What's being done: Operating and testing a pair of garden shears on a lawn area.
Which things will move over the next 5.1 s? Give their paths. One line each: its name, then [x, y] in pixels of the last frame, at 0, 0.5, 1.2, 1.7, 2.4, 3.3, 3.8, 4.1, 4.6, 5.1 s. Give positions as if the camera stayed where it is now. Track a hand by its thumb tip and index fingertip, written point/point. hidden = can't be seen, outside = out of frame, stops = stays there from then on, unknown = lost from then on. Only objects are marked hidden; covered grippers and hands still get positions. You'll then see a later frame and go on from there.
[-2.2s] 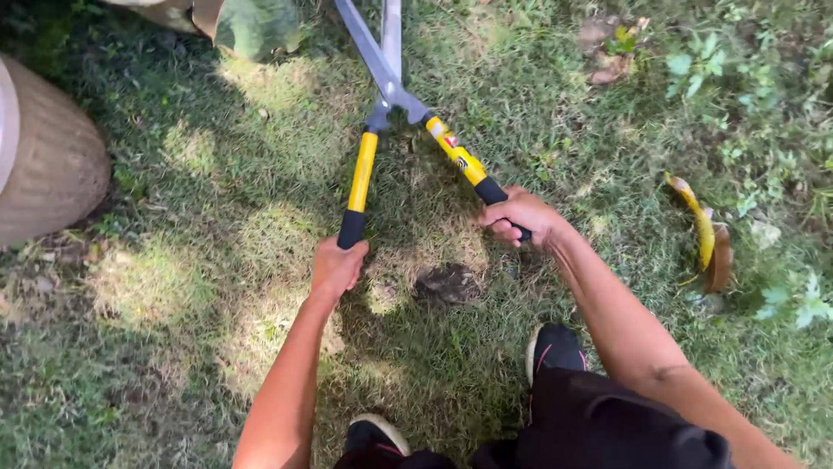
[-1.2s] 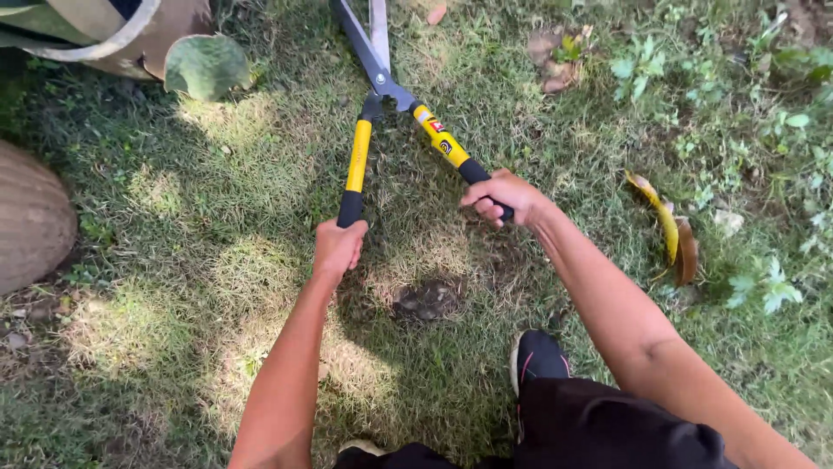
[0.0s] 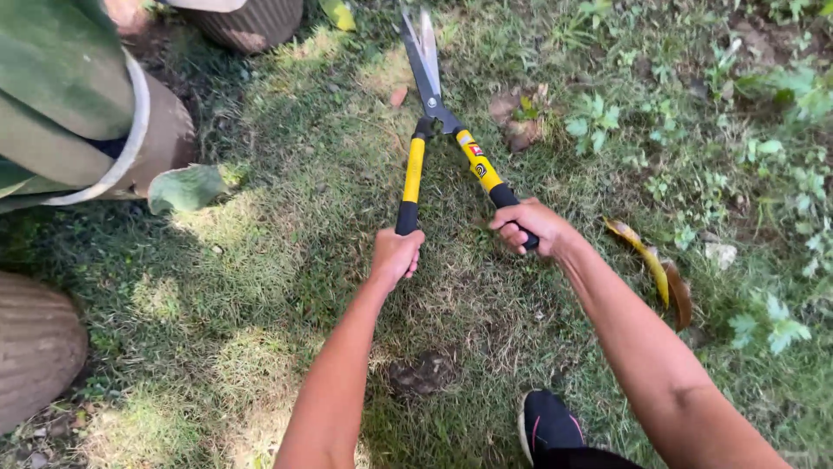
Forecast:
yellow-handled garden shears: [435, 109] [452, 135] [449, 141] [490, 123] [497, 116] [506, 152] [507, 121] [511, 107] [507, 100] [493, 93]
left hand: [422, 237]/[414, 248] [405, 261]/[398, 263] [442, 272]/[438, 282] [438, 243]/[430, 249] [474, 239]/[468, 245] [442, 269]/[435, 266] [453, 234]/[446, 237] [469, 220]/[462, 222] [455, 228]/[449, 231] [488, 209]/[483, 220]
right hand: [494, 222]/[502, 218] [543, 251]/[548, 245] [508, 268]/[521, 264] [563, 241]/[570, 234] [537, 239]/[554, 239] [558, 283]/[562, 279] [562, 240]/[567, 238] [568, 219]/[582, 222] [606, 206]/[622, 206] [537, 206]/[542, 201]

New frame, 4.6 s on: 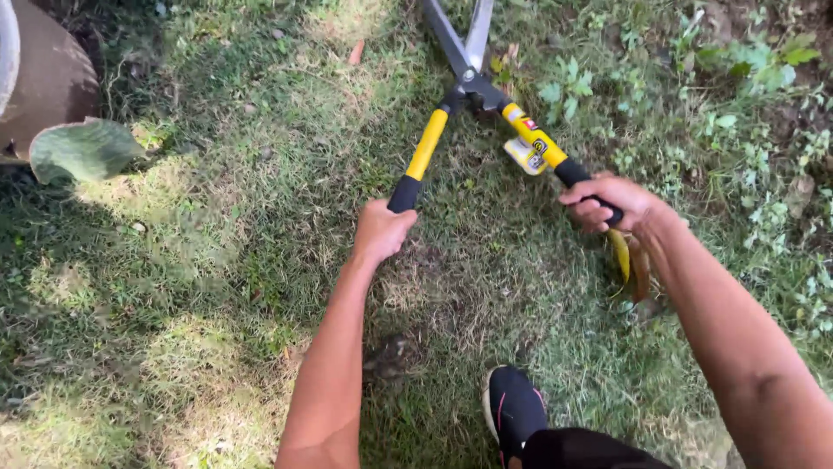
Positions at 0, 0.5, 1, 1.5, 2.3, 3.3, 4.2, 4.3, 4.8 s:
yellow-handled garden shears: [469, 81] [454, 72] [435, 72] [424, 64] [439, 45] [442, 19] [459, 37] stops
left hand: [412, 219]/[405, 222] [446, 198]/[441, 210] [412, 203]/[406, 204] [424, 186]/[420, 198] [401, 174]/[394, 182] [389, 146]/[381, 154] [400, 163]/[393, 169] stops
right hand: [565, 198]/[580, 199] [498, 197]/[502, 191] [528, 177]/[548, 176] [490, 170]/[494, 165] [526, 154]/[542, 154] [542, 123]/[544, 120] [551, 152]/[557, 147] stops

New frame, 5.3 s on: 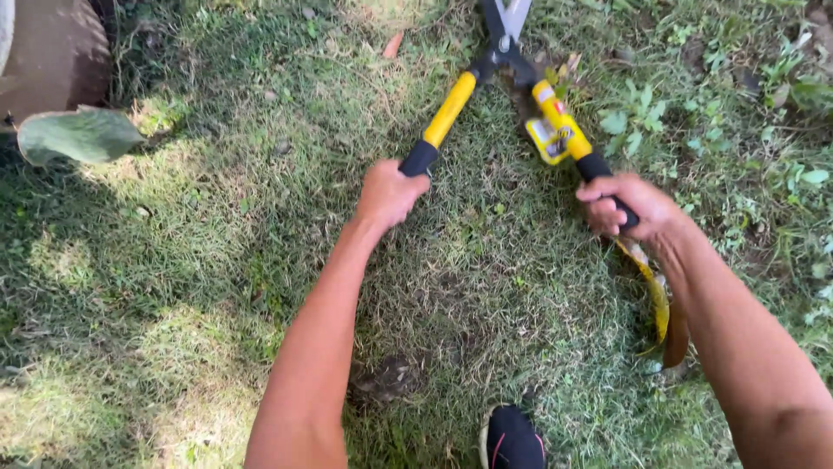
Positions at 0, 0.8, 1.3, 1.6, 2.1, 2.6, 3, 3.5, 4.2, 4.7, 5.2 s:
yellow-handled garden shears: [504, 50] [497, 25] [492, 3] [509, 34] outside [457, 64] [416, 89] [409, 139] [421, 174] [416, 158] [419, 162]
left hand: [426, 183]/[418, 186] [426, 167]/[415, 169] [465, 145]/[460, 156] [424, 171]/[417, 175] [489, 113]/[468, 120] [409, 215]/[405, 216] [412, 225]/[403, 232] [357, 272]/[353, 269] [366, 309]/[365, 300] [381, 283]/[374, 283] [401, 282]/[393, 283]
right hand: [582, 199]/[605, 202] [593, 156]/[603, 156] [531, 128]/[543, 125] [605, 179]/[633, 183] [560, 115]/[565, 114] [544, 206]/[556, 201] [469, 231]/[479, 226] [495, 277]/[501, 268] [495, 315]/[502, 307] [490, 290]/[497, 276] [458, 294]/[466, 302]

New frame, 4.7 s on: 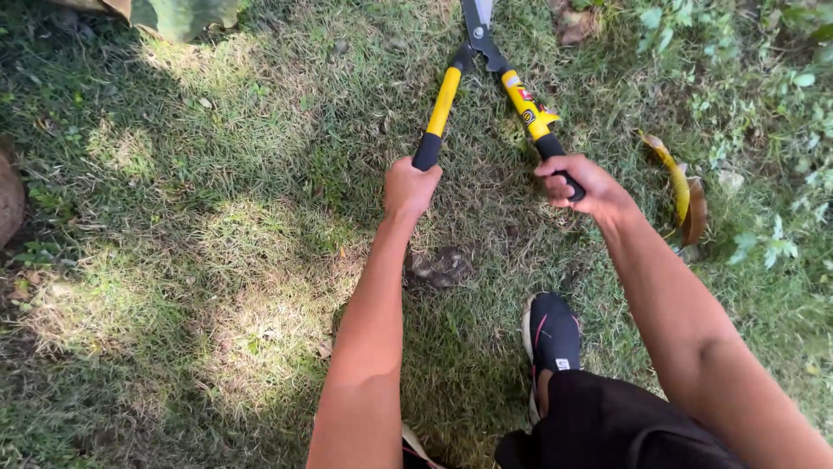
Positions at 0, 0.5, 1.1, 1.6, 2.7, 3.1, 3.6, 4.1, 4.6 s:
yellow-handled garden shears: [479, 39] [480, 45] [499, 63] [504, 75] [526, 85] [521, 75] [504, 57] [481, 62] [478, 77]
left hand: [436, 170]/[426, 175] [451, 174]/[442, 178] [441, 196]/[435, 201] [454, 205]/[450, 211] [456, 223]/[450, 228] [480, 217]/[474, 222] [448, 213]/[442, 216] [463, 209]/[459, 216] [441, 218]/[437, 224]
right hand: [541, 171]/[543, 162] [509, 179]/[516, 186] [545, 211]/[551, 208] [537, 216]/[540, 213] [591, 227]/[586, 214] [566, 217]/[566, 204] [576, 203]/[579, 200] [529, 204]/[535, 203] [534, 217]/[540, 214]

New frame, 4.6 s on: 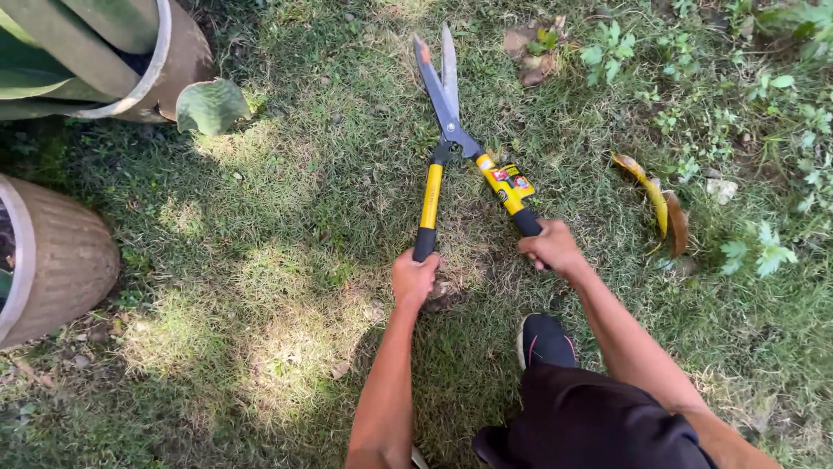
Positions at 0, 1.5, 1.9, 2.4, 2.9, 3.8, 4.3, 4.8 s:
yellow-handled garden shears: [452, 133] [427, 140] [417, 125] [417, 122] [436, 141] [441, 112] [447, 103] [439, 92]
left hand: [434, 255]/[432, 261] [412, 264]/[407, 271] [408, 257]/[405, 263] [429, 247]/[426, 255] [410, 265]/[403, 269] [446, 234]/[438, 242] [432, 224]/[425, 232] [446, 217]/[443, 225]
right hand: [519, 248]/[525, 245] [500, 251]/[505, 245] [500, 239]/[502, 230] [476, 244]/[480, 237] [520, 250]/[527, 247] [490, 231]/[497, 228] [524, 211]/[527, 207] [490, 211]/[493, 206]

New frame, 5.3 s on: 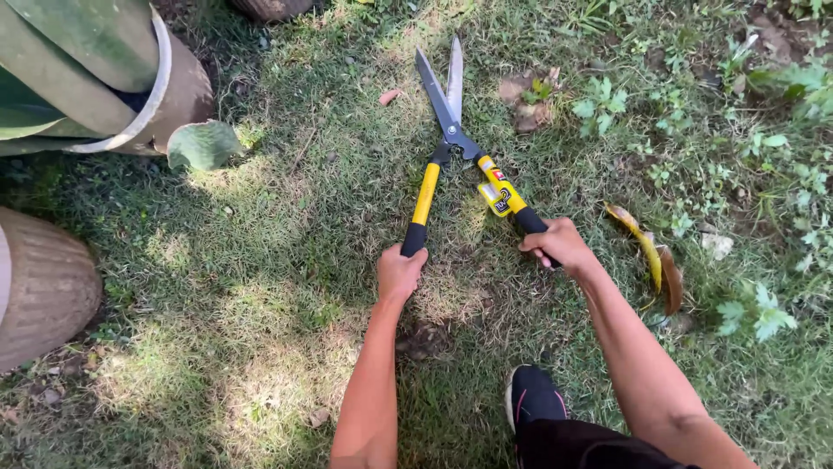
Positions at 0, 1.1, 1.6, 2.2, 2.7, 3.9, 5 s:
yellow-handled garden shears: [453, 135] [444, 129] [430, 140] [418, 126] [459, 123] [458, 118] [452, 104]
left hand: [425, 250]/[420, 258] [427, 239]/[422, 251] [418, 261]/[414, 273] [432, 242]/[429, 253] [433, 238]/[428, 246] [426, 232]/[418, 243] [449, 214]/[444, 224]
right hand: [523, 245]/[529, 245] [508, 238]/[518, 237] [514, 242]/[519, 239] [476, 241]/[485, 238] [521, 239]/[527, 238] [527, 234]/[530, 229] [493, 217]/[500, 213]

